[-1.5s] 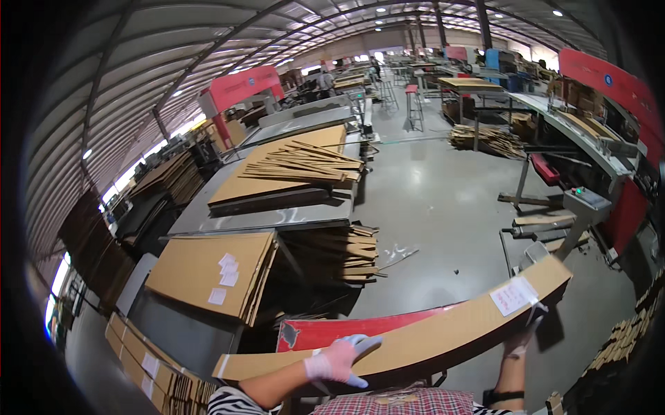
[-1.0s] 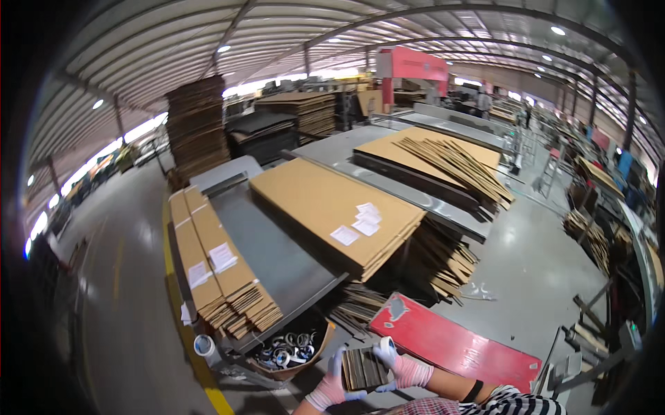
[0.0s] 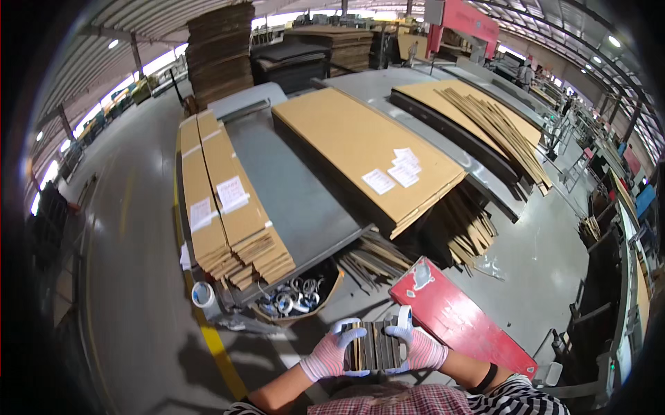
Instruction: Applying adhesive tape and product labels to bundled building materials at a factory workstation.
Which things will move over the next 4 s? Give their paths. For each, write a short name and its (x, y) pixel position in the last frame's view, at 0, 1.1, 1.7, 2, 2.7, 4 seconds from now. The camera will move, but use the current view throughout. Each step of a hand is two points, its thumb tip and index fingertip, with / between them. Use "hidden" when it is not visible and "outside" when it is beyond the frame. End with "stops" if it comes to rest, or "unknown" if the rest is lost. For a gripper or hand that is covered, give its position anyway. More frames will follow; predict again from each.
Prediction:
taped bundle of long brown boards: (372, 347) (454, 301) (275, 178) (261, 165) (276, 166) (276, 166)
bundle of long brown boards: (332, 168) (332, 168) (332, 168) (332, 168) (332, 168) (346, 167)
roll of white adhesive tape: (404, 320) hidden (389, 274) (477, 295) (451, 274) (453, 276)
left hand: (367, 370)/(364, 328) (430, 306)/(461, 280) (348, 258)/(344, 232) (320, 241)/(311, 217) (364, 208)/(365, 190) (368, 202)/(368, 190)
right hand: (387, 369)/(385, 329) (521, 382)/(511, 371) (383, 269)/(382, 265) (456, 287)/(463, 292) (441, 279)/(444, 260) (399, 219)/(393, 222)

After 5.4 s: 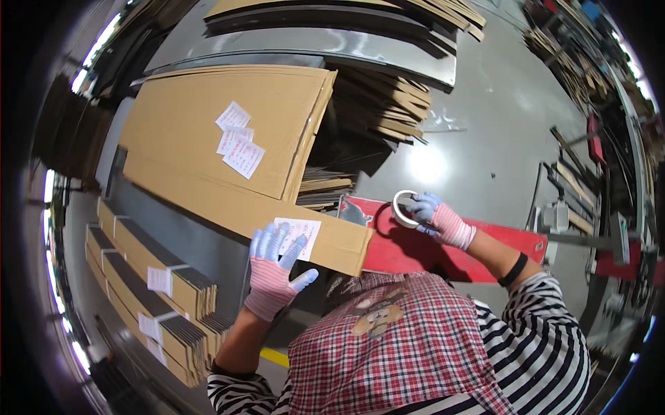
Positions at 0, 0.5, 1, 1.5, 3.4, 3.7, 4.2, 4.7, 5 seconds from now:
bundle of long brown boards: (231, 210) (228, 212) (213, 220) (207, 231) (214, 211) (214, 212) (250, 216) (311, 241) (269, 249)
roll of white adhesive tape: (408, 209) (404, 205) (351, 228) (345, 235) hidden hidden (378, 203) (356, 180) (323, 246)
white product label with red print: (297, 239) (295, 226) (291, 233) (281, 241) (298, 225) (304, 230) (364, 233) (486, 271) (465, 302)
left hand: (316, 275)/(304, 236) (315, 253)/(305, 231) (324, 265)/(303, 232) (320, 255)/(321, 252) (328, 238)/(300, 227) (326, 244)/(306, 233) (354, 238)/(336, 237) (317, 237)/(312, 239) (345, 262)/(331, 259)
right hand: (420, 229)/(415, 223) (418, 227)/(411, 226) (368, 257)/(359, 249) (368, 259)/(346, 258) (321, 212)/(317, 207) (328, 203)/(324, 200) (374, 206)/(375, 202) (358, 191)/(352, 186) (348, 269)/(310, 286)

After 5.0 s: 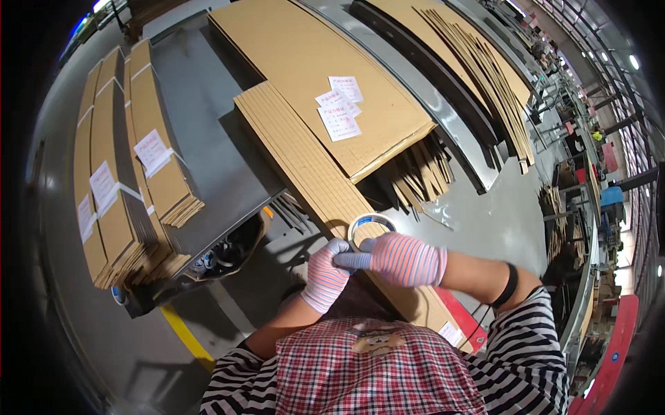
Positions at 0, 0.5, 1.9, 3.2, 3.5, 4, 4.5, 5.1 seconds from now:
bundle of long brown boards: (338, 202) (333, 210) (324, 197) (406, 286) (406, 286) (397, 275) (393, 281) (395, 283)
roll of white adhesive tape: (372, 232) (367, 193) (371, 197) (408, 210) (368, 231) (370, 190) (370, 190) (345, 204)
left hand: (361, 260)/(351, 251) (328, 247)/(323, 255) (363, 227)/(343, 211) (368, 266)/(348, 255) (351, 261)/(345, 265) (340, 252)/(331, 247) (328, 222)/(340, 218) (356, 227)/(339, 208)
right hand: (379, 263)/(340, 258) (375, 205)/(384, 178) (370, 209)/(368, 202) (400, 218)/(390, 210) (373, 248)/(345, 235) (356, 266)/(367, 219) (350, 265)/(358, 225) (351, 226)/(342, 208)

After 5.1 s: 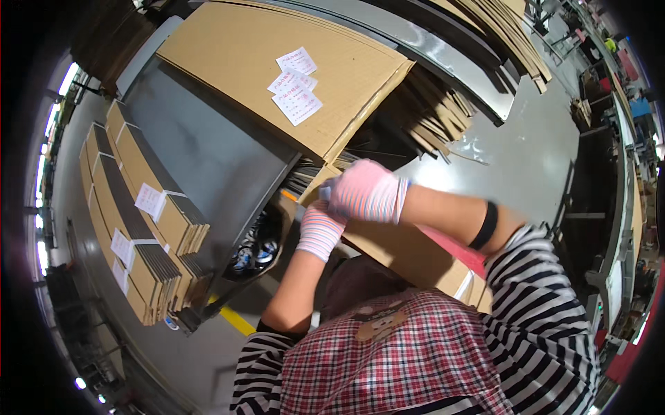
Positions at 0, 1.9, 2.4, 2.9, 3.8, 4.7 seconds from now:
bundle of long brown boards: (416, 254) (488, 290) (330, 310) (325, 331) (331, 215) (201, 111)
white product label with red print: hidden (540, 312) hidden hidden (479, 331) (368, 264)
left hand: (357, 207)/(337, 190) (363, 337)/(391, 302) (294, 315)/(319, 309) (322, 384)/(312, 325) (266, 262)/(351, 212) (142, 148)/(166, 111)
right hand: (342, 213)/(329, 196) (528, 326)/(544, 296) (347, 348)/(324, 316) (354, 387)/(331, 348) (487, 316)/(474, 281) (397, 238)/(365, 220)

